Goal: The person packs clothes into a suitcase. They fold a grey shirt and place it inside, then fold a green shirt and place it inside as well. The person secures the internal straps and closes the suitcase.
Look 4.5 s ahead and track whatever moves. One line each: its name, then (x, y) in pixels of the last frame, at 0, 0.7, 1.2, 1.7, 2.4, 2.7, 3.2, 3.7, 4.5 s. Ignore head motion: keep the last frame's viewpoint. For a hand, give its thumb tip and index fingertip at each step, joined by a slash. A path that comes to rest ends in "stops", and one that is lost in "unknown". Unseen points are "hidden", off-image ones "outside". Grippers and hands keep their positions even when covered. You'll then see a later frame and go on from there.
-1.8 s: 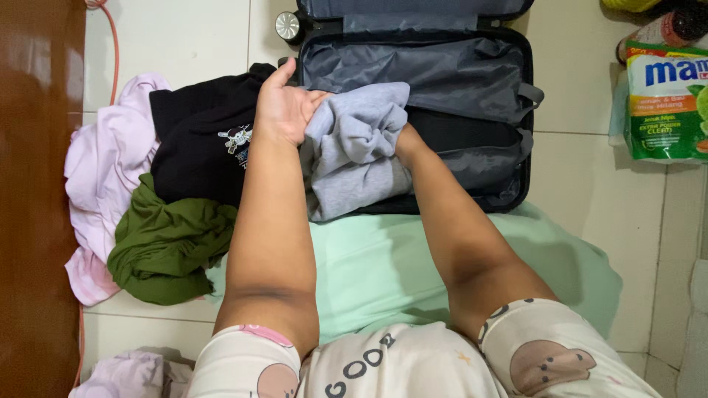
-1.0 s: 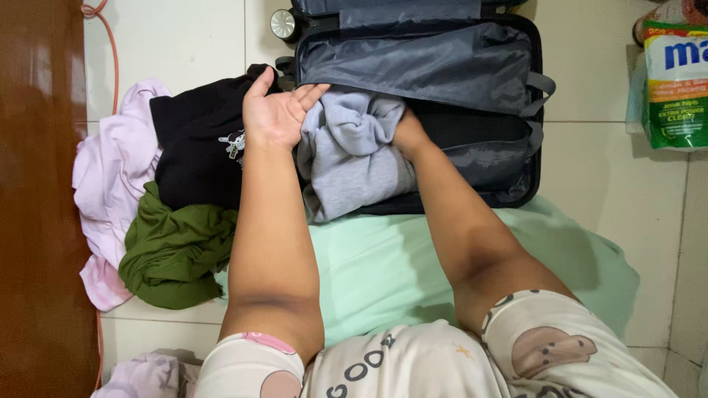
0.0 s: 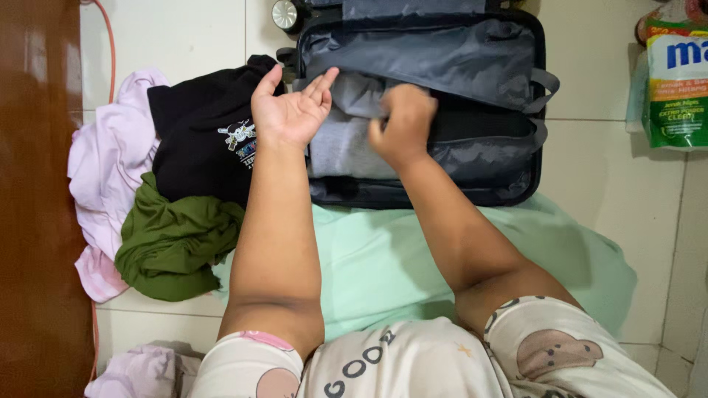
grey shirt: (348, 133) (354, 125) (357, 123) (351, 121) (354, 123) (380, 109) (374, 105) stops
suitcase's grey fabric divider: (429, 69) (428, 111) (435, 133) (428, 142) (429, 140) (425, 142) stops
left hand: (276, 66)/(321, 76) (356, 177)/(354, 159) (370, 159)/(361, 142) (347, 177)/(353, 165) (327, 164)/(323, 157) (331, 148)/(332, 138) (335, 149)/(336, 142) (330, 145)/(332, 138) (357, 133)/(355, 124)
right hand: (377, 126)/(388, 107) (384, 151)/(371, 110) (381, 135)/(379, 103) (378, 138)/(372, 103) (355, 155)/(349, 113) (350, 134)/(348, 124) (354, 144)/(344, 136) (365, 149)/(352, 142) (351, 120)/(340, 99)

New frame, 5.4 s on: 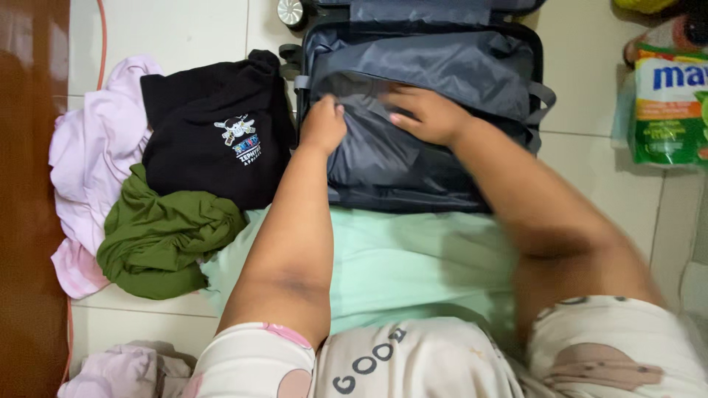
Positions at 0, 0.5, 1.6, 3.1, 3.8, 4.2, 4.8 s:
olive green shirt: (166, 237) (166, 237) (166, 237) (313, 125) (463, 121) (461, 117) (513, 110)
light pink garment: (97, 171) (97, 171) (97, 171) (97, 171) (97, 171) (154, 186) (154, 182)
suitcase's grey fabric divider: (415, 138) (416, 136) (418, 119) (379, 75) stops
left hand: (340, 104)/(336, 104) (346, 98)/(337, 89) (383, 121)/(366, 118) (235, 79)/(203, 48) (209, 123)/(193, 118) (200, 234)/(189, 242) (358, 123)/(338, 76)
right hand: (392, 122)/(383, 97) (465, 92)/(474, 83) (463, 119)/(484, 101) (413, 144)/(405, 97) (516, 88)/(518, 71) (514, 91)/(514, 78) (539, 86)/(533, 63)

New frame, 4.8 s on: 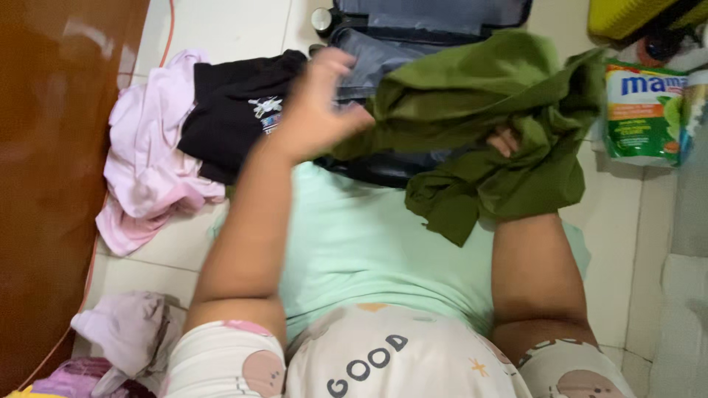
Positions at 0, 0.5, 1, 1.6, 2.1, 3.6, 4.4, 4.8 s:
olive green shirt: (503, 122) (484, 134) (471, 131) (471, 128) (470, 126) (467, 127) (464, 120) (464, 122)
black printed T-shirt: (241, 111) (241, 111) (241, 111) (241, 111) (240, 108) (170, 118) (191, 119) (191, 119)
left hand: (352, 120)/(337, 71) (400, 162)/(378, 133) (397, 168)/(385, 134) (380, 134)/(357, 100) (220, 134)/(216, 150) (258, 98)/(246, 82) (373, 147)/(363, 114) (372, 149)/(363, 114)
right hand: (531, 102)/(528, 80) (520, 99)/(515, 78) (520, 78)/(515, 63) (512, 81)/(504, 68) (515, 77)/(504, 65) (513, 75)/(497, 65) (501, 64)/(483, 59) (501, 64)/(482, 58)

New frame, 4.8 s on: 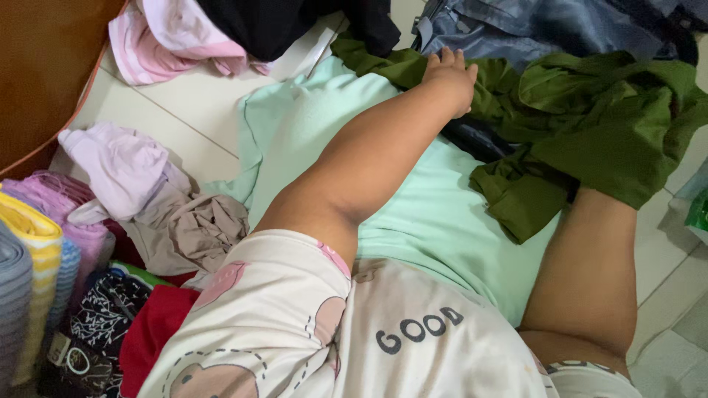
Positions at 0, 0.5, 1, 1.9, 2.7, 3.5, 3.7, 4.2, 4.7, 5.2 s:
olive green shirt: (575, 122) (579, 126) (578, 126) (575, 131) stops
left hand: (465, 107)/(474, 62) (462, 112)/(469, 66) (457, 113)/(464, 69) (453, 117)/(458, 74) stops
right hand: (677, 76)/(654, 58) (681, 83)/(656, 63) (686, 88)/(660, 66) (691, 112)/(671, 87) (658, 110)/(644, 91) (672, 110)/(656, 90) (677, 115)/(660, 89) (653, 99)/(642, 84) (672, 102)/(656, 81) (666, 106)/(650, 83)

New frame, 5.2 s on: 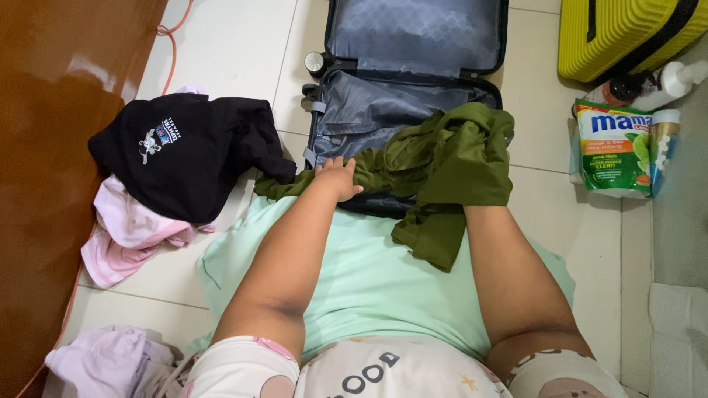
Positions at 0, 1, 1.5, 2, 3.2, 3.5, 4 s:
olive green shirt: (447, 164) (411, 181) (424, 180) stops
left hand: (361, 189)/(352, 158) (377, 180)/(395, 148) (377, 157)/(381, 143) (372, 155)/(385, 139) (378, 157)/(378, 152) (371, 157)/(375, 151) (394, 178)/(392, 151)
right hand: (487, 123)/(469, 113) (390, 184)/(380, 174) (412, 161)/(407, 144) (407, 163)/(405, 142) (420, 153)/(414, 146) stops

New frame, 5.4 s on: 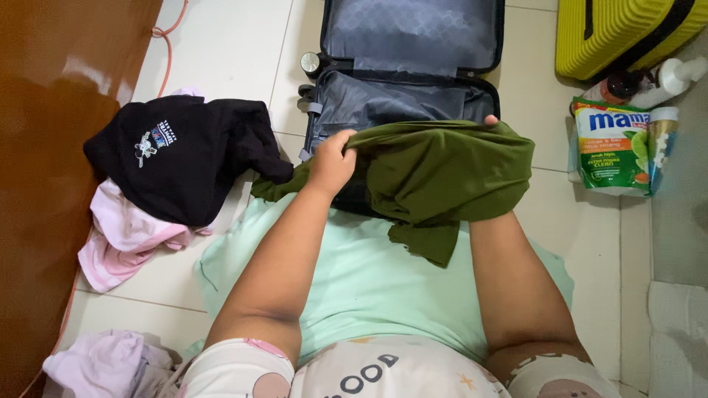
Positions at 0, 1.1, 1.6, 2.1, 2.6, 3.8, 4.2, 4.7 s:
olive green shirt: (434, 175) (437, 183) (421, 188) (417, 188) (421, 188) (404, 166) (350, 137) (397, 163)
left hand: (354, 148)/(356, 135) (365, 196)/(371, 178) (366, 186)/(366, 157) (366, 186)/(368, 157) (366, 186)/(369, 160) (350, 142)/(357, 128) (305, 118)/(316, 107) (384, 165)/(374, 130)
right hand: (498, 124)/(477, 125) (511, 122)/(488, 121) (484, 131)/(462, 134) (475, 131)/(454, 138) (475, 130)/(453, 137) (461, 129)/(440, 130) (451, 132)/(422, 133) (405, 163)/(409, 141)

